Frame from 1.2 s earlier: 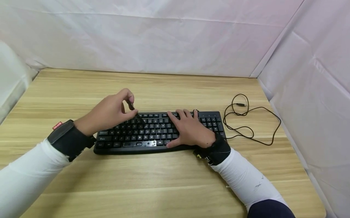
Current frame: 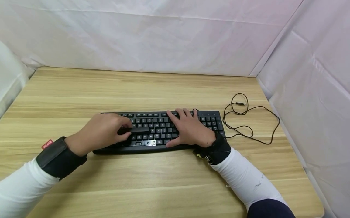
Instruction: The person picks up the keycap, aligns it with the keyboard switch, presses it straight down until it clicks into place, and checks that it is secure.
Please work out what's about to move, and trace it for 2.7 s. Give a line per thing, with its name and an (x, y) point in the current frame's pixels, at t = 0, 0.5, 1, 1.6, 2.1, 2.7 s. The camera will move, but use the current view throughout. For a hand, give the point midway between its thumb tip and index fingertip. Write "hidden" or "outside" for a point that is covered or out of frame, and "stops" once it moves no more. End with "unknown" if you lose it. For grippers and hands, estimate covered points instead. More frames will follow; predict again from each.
long black spacebar keycap: (134, 130) (141, 142) stops
left hand: (129, 133) (135, 144) (136, 145) stops

